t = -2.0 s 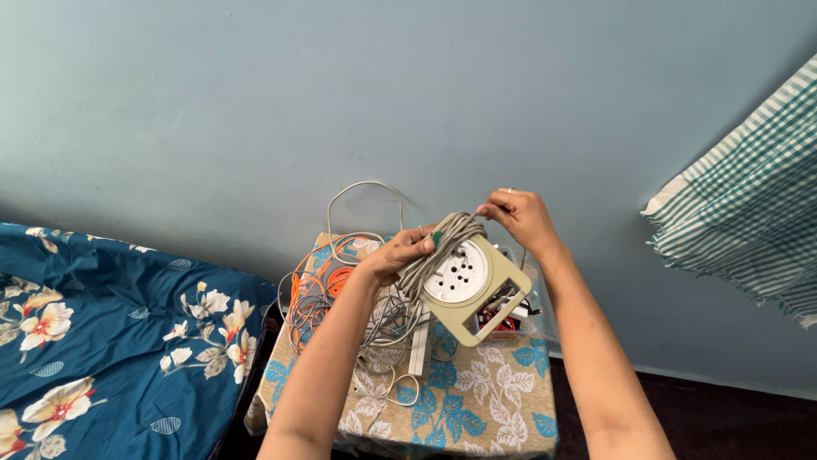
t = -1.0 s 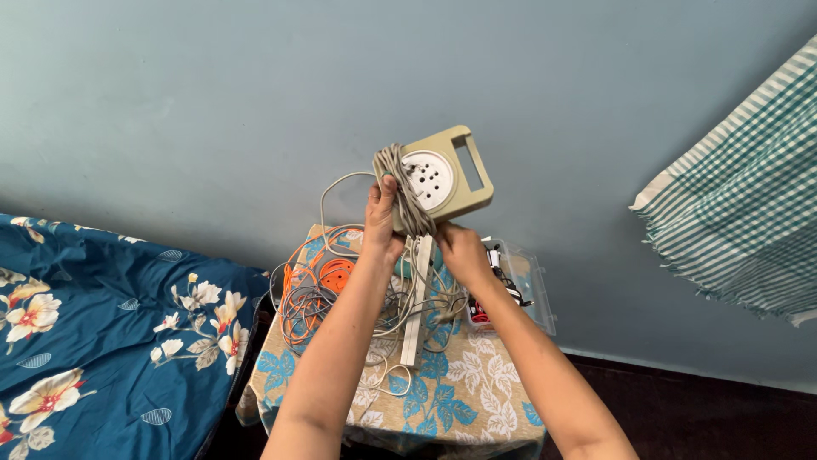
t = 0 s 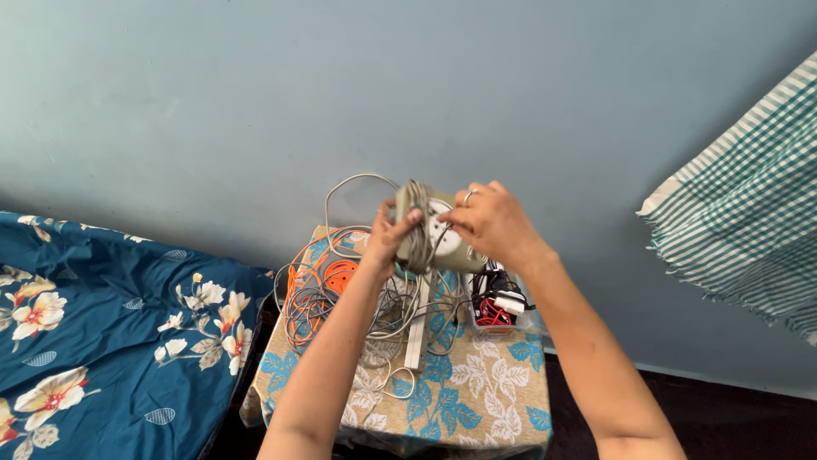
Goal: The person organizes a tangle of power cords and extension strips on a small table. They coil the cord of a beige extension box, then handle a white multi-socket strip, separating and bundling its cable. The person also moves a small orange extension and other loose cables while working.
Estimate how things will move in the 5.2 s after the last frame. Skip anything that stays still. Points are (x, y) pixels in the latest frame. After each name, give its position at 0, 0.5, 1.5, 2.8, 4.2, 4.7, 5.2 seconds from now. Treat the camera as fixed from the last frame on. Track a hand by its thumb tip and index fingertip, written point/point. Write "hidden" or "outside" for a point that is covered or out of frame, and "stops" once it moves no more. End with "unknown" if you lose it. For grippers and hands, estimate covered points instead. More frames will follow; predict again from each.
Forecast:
beige extension box with wound cord: (438, 230) (467, 285) (451, 268) (441, 257) (457, 256) (470, 247) (497, 256)
left hand: (418, 213)/(404, 199) (435, 247)/(448, 261) (423, 228)/(439, 242) (418, 226)/(420, 214) (439, 230)/(431, 214) (443, 232)/(422, 235) (472, 246)/(452, 243)
right hand: (448, 225)/(441, 223) (460, 233)/(477, 231) (463, 236)/(474, 233) (471, 242)/(466, 236) (473, 250)/(469, 236) (516, 263)/(514, 258) (529, 276)/(526, 271)

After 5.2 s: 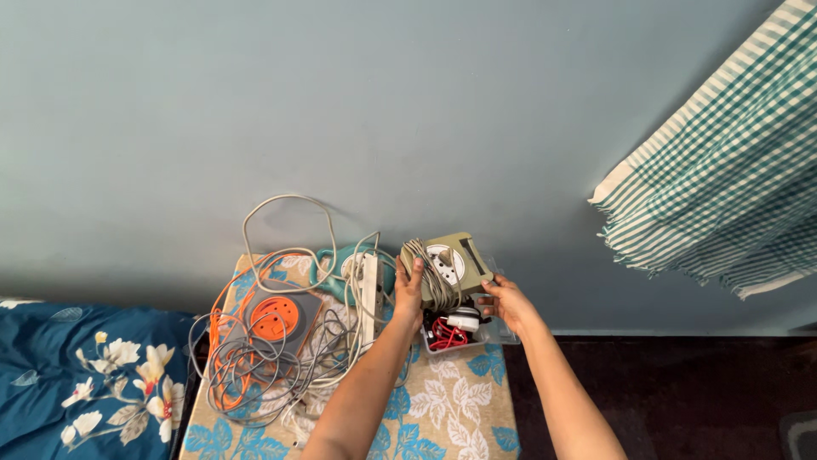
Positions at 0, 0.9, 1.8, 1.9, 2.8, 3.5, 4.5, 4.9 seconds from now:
white power strip: (368, 304) (368, 304) (368, 304) (368, 304) (368, 304) (373, 333) (378, 297) (377, 255)
left hand: (418, 261)/(399, 257) (434, 291)/(404, 248) (430, 299)/(411, 257) (428, 301)/(416, 264) (308, 335)/(317, 326) (321, 358)/(329, 343) (330, 360)/(339, 337) (327, 354)/(335, 337)
right hand: (484, 281)/(480, 275) (466, 294)/(474, 264) (465, 294)/(473, 264) (467, 297)/(475, 267) (397, 341)/(403, 314) (369, 309)/(396, 287) (381, 288)/(394, 277) (387, 251)/(397, 236)

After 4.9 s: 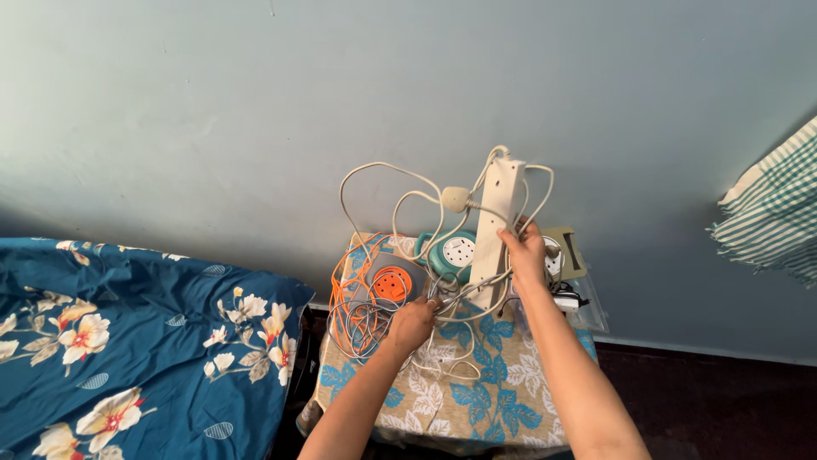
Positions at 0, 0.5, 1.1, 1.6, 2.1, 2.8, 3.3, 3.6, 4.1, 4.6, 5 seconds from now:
white power strip: (494, 233) (534, 190) (548, 194) (542, 206) (533, 255) (534, 243) (515, 267) (487, 275) (484, 274) (498, 301) (498, 301)
orange and grey extension reel: (392, 285) (405, 284) (408, 282) stops
thin white cable: (449, 351) (449, 351) (449, 351) (449, 351) (449, 351) (449, 351) (460, 297) (462, 256) (498, 225) (559, 215) (663, 167)
left hand: (433, 319)/(440, 304) (437, 307)/(433, 298) (443, 300)/(438, 278) (488, 293)/(486, 284) (438, 261)/(436, 258) (493, 331)/(491, 302) (440, 282)/(438, 280) (446, 247)/(449, 244) (471, 205)/(477, 204) (539, 161)/(544, 158) (535, 177)/(523, 153)
right hand: (500, 230)/(509, 218) (542, 190)/(553, 176) (563, 178)/(565, 166) (555, 193)/(556, 182) (539, 238)/(542, 227) (543, 224)/(545, 215) (514, 255)/(521, 239) (487, 267)/(501, 249) (478, 271)/(502, 230) (516, 232)/(497, 210) (610, 140)/(585, 153)

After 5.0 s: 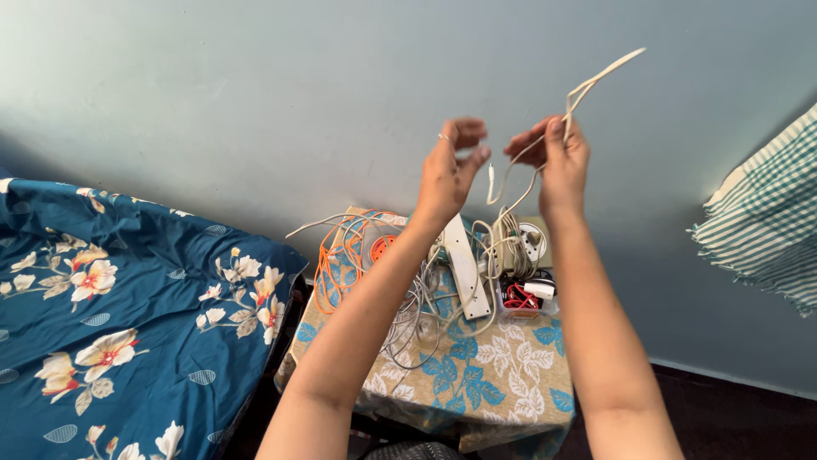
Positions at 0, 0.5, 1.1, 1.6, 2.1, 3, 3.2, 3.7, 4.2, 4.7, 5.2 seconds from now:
thin white cable: (566, 128) (555, 152) (454, 228) (431, 209) (426, 215) (402, 218) (405, 219) (398, 208) (426, 210) (428, 215) (429, 223)
left hand: (487, 148)/(480, 125) (487, 252)/(486, 248) (456, 242)/(457, 237) (445, 222)/(446, 220) (452, 233)/(453, 234) (434, 219)/(449, 217) (435, 219)/(450, 219) (418, 198)/(427, 208) (439, 223)/(440, 229) (445, 230)/(450, 243) (453, 248)/(455, 245)
right hand: (557, 120)/(538, 132) (556, 149)/(538, 156) (484, 220)/(500, 205) (464, 220)/(463, 224) (469, 233)/(453, 236) (442, 238)/(438, 263) (444, 240)/(440, 263) (438, 246)/(435, 264) (453, 234)/(452, 250) (455, 228)/(454, 238) (451, 234)/(456, 239)

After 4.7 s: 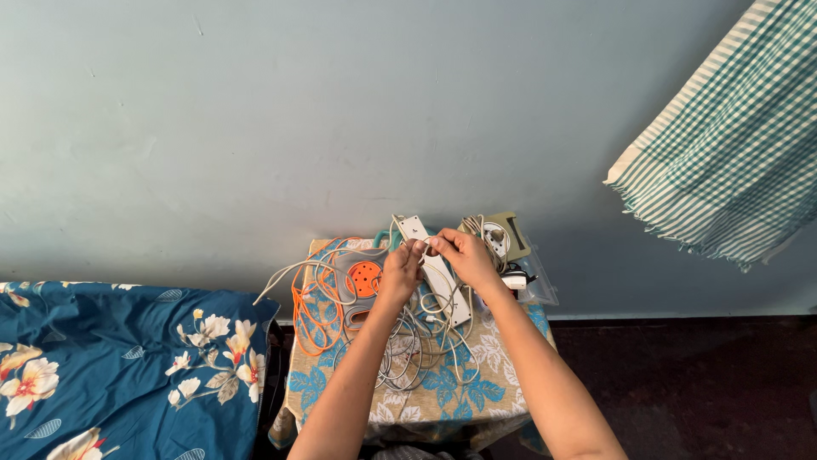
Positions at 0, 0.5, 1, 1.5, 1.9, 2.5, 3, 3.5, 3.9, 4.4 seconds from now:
thin white cable: (424, 244) (426, 250) (421, 249) (403, 251) (397, 257) (403, 251) (405, 254) (423, 253) (430, 248) (413, 256)
left hand: (423, 242)/(430, 253) (435, 258)/(435, 254) (428, 253)/(432, 248) (390, 238)/(403, 243) (386, 244)/(399, 247) (393, 243)/(404, 248) (391, 244)/(408, 247) (415, 241)/(429, 247) (428, 234)/(439, 241) (402, 231)/(409, 240)
right hand: (434, 239)/(434, 249) (431, 246)/(436, 249) (425, 244)/(436, 247) (420, 247)/(420, 243) (404, 259)/(403, 256) (412, 256)/(403, 265) (416, 256)/(402, 266) (429, 248)/(419, 265) (442, 246)/(422, 250) (423, 271)/(424, 288)

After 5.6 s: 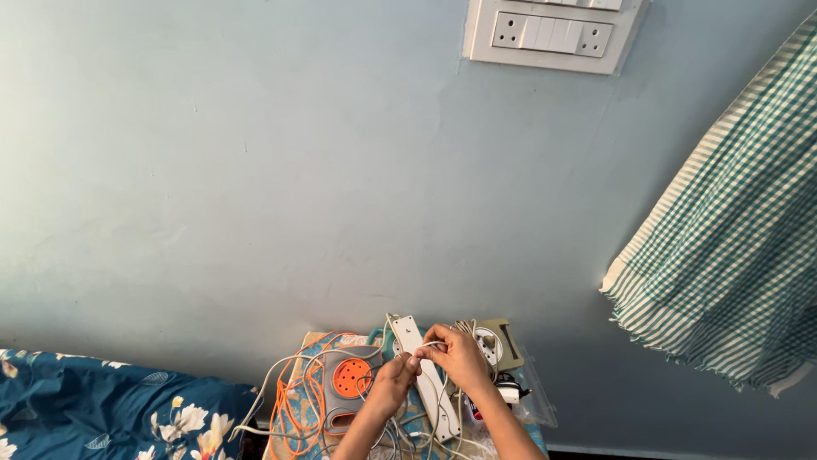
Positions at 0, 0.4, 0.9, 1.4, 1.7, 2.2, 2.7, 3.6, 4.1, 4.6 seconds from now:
thin white cable: (420, 351) (400, 348) (401, 353) (409, 353) (408, 349) (407, 345) (386, 337) (418, 335) (424, 344) (425, 344)
left hand: (414, 358)/(418, 374) (388, 346)/(401, 350) (394, 353)/(407, 353) (394, 333)/(399, 341) (394, 334)/(401, 336) (399, 331)/(413, 331) (377, 316)/(384, 325) (415, 339)/(410, 333) (419, 337)/(423, 344) (417, 337)/(422, 362)
right hand: (418, 351)/(430, 349) (416, 348)/(416, 343) (412, 359)/(410, 350) (413, 362)/(423, 354) (416, 359)/(419, 345) (419, 352)/(410, 336) (402, 367)/(405, 371) (426, 353)/(428, 356) (432, 339)/(439, 337) (426, 335)/(433, 333)

